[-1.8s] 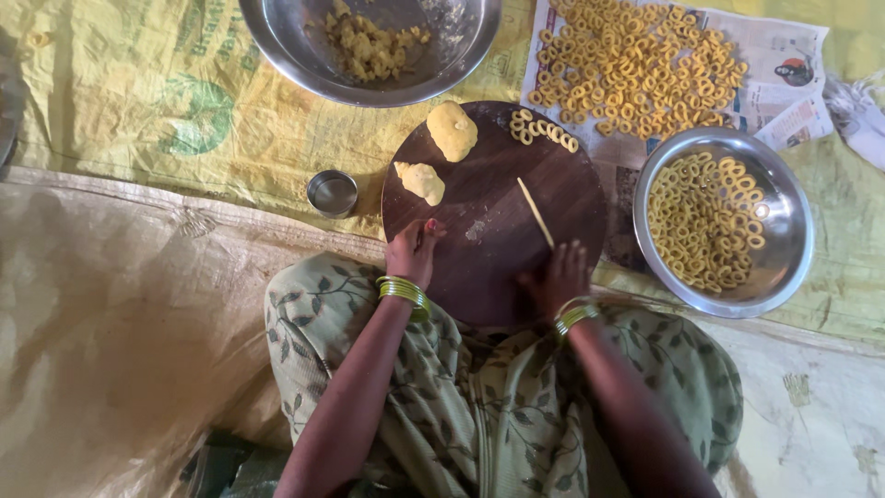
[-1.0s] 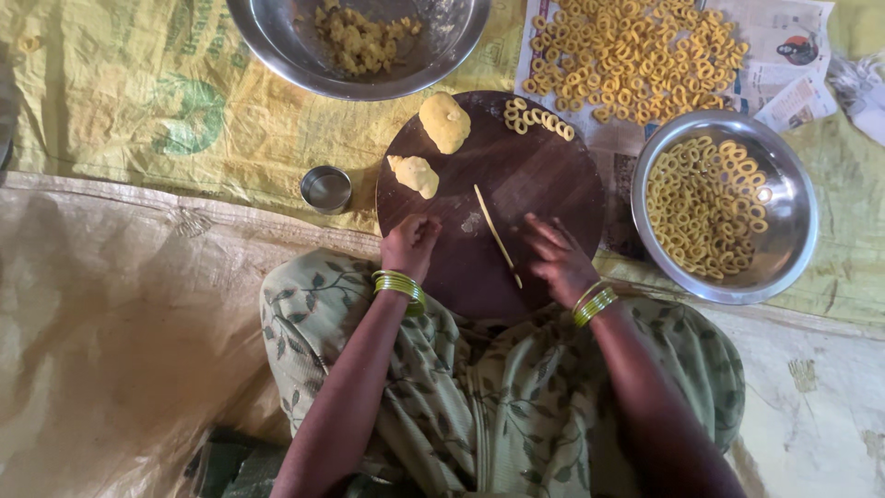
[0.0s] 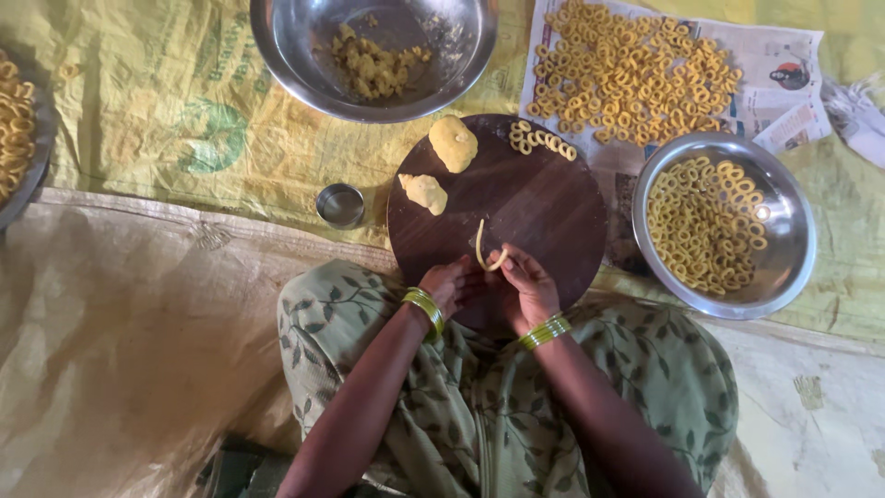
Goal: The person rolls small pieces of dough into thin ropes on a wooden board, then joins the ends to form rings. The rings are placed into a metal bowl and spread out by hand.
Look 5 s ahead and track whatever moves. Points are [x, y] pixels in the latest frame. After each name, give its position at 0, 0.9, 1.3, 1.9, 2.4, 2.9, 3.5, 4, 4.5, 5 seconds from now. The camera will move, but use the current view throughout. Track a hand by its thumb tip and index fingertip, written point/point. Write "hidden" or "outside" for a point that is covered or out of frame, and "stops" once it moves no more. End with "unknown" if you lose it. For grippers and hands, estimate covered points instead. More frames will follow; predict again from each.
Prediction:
thin dough rope: [483, 257] [477, 272] [482, 263] [483, 260] [468, 267] [467, 265] [488, 269] [499, 241] stops
small dough ring: hidden hidden hidden hidden hidden [468, 305] [472, 297] [480, 285] stops
left hand: [466, 254]/[483, 267] [472, 271]/[470, 264] [482, 271]/[479, 260] [483, 271]/[480, 258] [471, 289]/[467, 272] [462, 296]/[443, 233] [468, 290]/[438, 243] [468, 281]/[448, 255] [473, 284]/[453, 255] [469, 281]/[456, 252]
right hand: [508, 263]/[506, 249] [505, 281]/[506, 271] [505, 280]/[501, 271] [496, 285]/[491, 277] [498, 284]/[495, 276] [475, 307]/[470, 281] [514, 283]/[502, 262] [492, 287]/[486, 270] stops

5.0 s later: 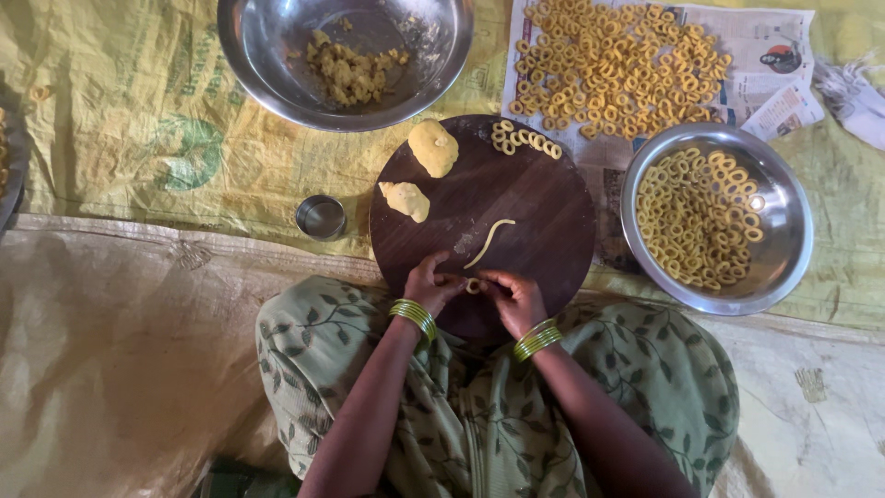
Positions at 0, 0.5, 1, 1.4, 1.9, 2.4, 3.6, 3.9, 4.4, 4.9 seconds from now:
thin dough rope: [488, 242] [488, 242] [494, 231] [492, 231] [473, 272] [462, 259] hidden hidden [462, 247] [462, 247]
small dough ring: [473, 285] [460, 275] [445, 261] [425, 256] stops
small dough ring: hidden hidden hidden hidden hidden hidden [462, 305] [460, 301] [466, 286] [470, 288]
left hand: [462, 282]/[448, 253] [459, 273]/[438, 242] [445, 259]/[440, 251] [454, 259]/[450, 254] [471, 268]/[479, 265] [466, 266]/[468, 264] [461, 299]/[443, 250] [456, 289]/[434, 247] [458, 279]/[431, 254] [468, 290]/[448, 239]
right hand: [483, 284]/[479, 270] [496, 274]/[494, 265] [486, 271]/[475, 258] [492, 248]/[494, 240] [501, 282]/[501, 274] [488, 280]/[484, 270] [485, 299]/[467, 283] [506, 298]/[491, 284] [476, 291]/[472, 275] [483, 291]/[472, 275]

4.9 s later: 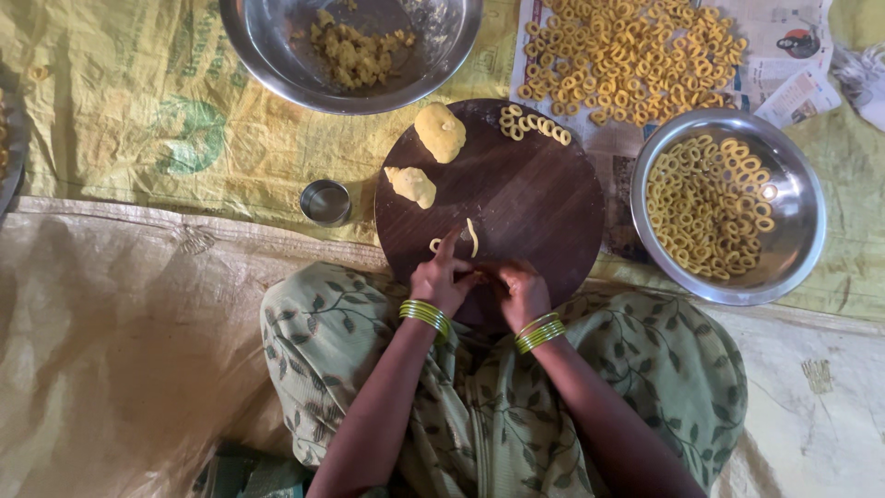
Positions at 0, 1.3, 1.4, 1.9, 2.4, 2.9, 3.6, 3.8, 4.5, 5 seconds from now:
thin dough rope: [473, 237] [473, 237] [473, 237] [473, 237] [473, 237] [473, 237] [499, 258] [491, 267] [485, 266] [482, 268]
small dough ring: [480, 277] [480, 265] [480, 265] [482, 270] [473, 257] [451, 254] [441, 259] stops
left hand: [477, 278]/[456, 226] [476, 267]/[448, 233] [475, 266]/[446, 230] [473, 267]/[446, 227] [469, 258]/[444, 230] [453, 254]/[425, 232] [478, 266]/[480, 274] [475, 259]/[482, 265] [479, 260]/[481, 250] [474, 266]/[480, 251]
right hand: [493, 279]/[482, 264] [488, 269]/[484, 258] [488, 268]/[483, 258] [491, 268]/[486, 258] [504, 256]/[498, 246] [497, 256]/[483, 243] [518, 257]/[515, 249] [512, 272]/[507, 265] [500, 266]/[497, 257] [495, 269]/[491, 259]

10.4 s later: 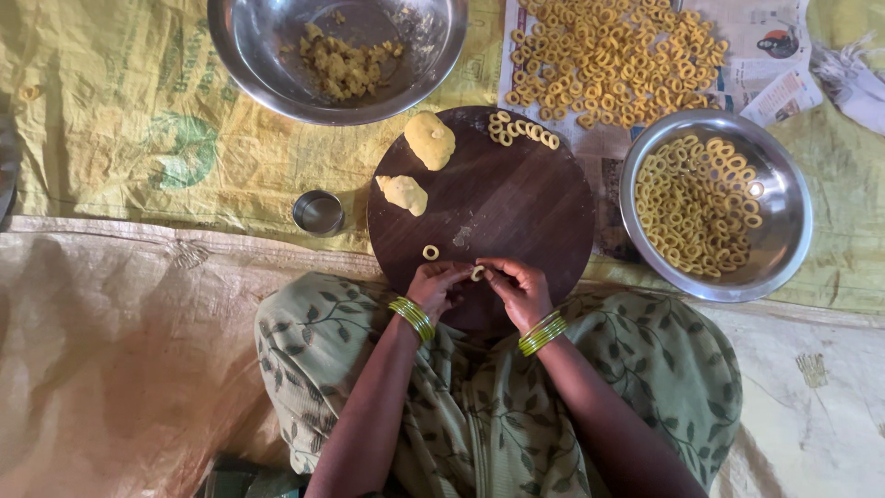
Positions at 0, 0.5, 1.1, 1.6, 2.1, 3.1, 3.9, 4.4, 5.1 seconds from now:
left hand: [467, 267]/[472, 270] [466, 267]/[471, 271] [467, 266]/[471, 270] [469, 271]/[474, 274] [470, 266]/[475, 271] [458, 250]/[469, 258] [468, 268]/[474, 257] [463, 268]/[466, 247] [464, 269]/[467, 257]
right hand: [485, 272]/[479, 262] [485, 275]/[478, 263] [486, 272]/[482, 256] [483, 277]/[479, 263] [483, 273]/[480, 259] [485, 266]/[484, 255] [498, 272]/[500, 260] stops

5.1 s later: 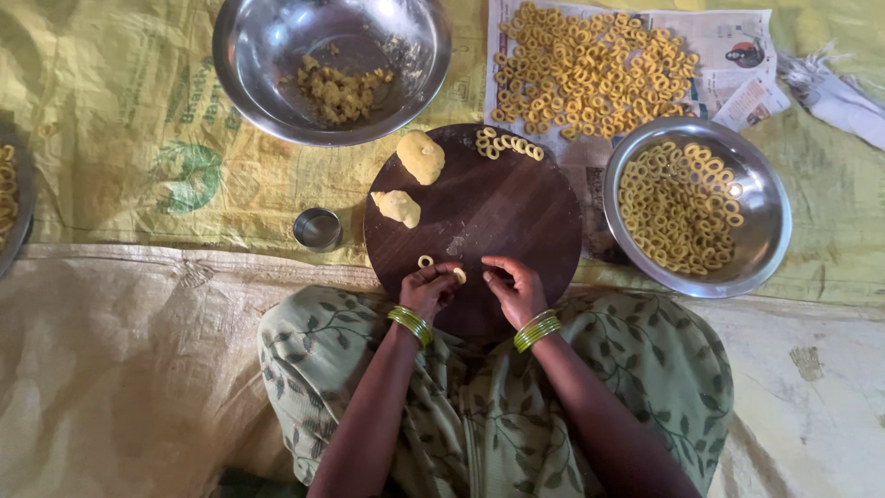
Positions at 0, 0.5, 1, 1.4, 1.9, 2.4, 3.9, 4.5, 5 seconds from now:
thin dough rope: [459, 275] [470, 277] [476, 290] [477, 287] [470, 285] [469, 279] [477, 280] [476, 281] [547, 196]
left hand: [454, 276]/[457, 265] [461, 281]/[457, 259] [467, 285]/[466, 267] [466, 287]/[464, 264] [465, 282]/[453, 259] [461, 277]/[448, 257] [468, 275]/[458, 260] [471, 271]/[458, 259] [476, 273]/[464, 258]
right hand: [485, 275]/[484, 261] [488, 276]/[486, 261] [482, 291]/[474, 282] [487, 285]/[480, 272] [493, 279]/[487, 267] [485, 279]/[480, 269] [486, 279]/[479, 269] [482, 284]/[479, 279] [548, 204]/[554, 198]

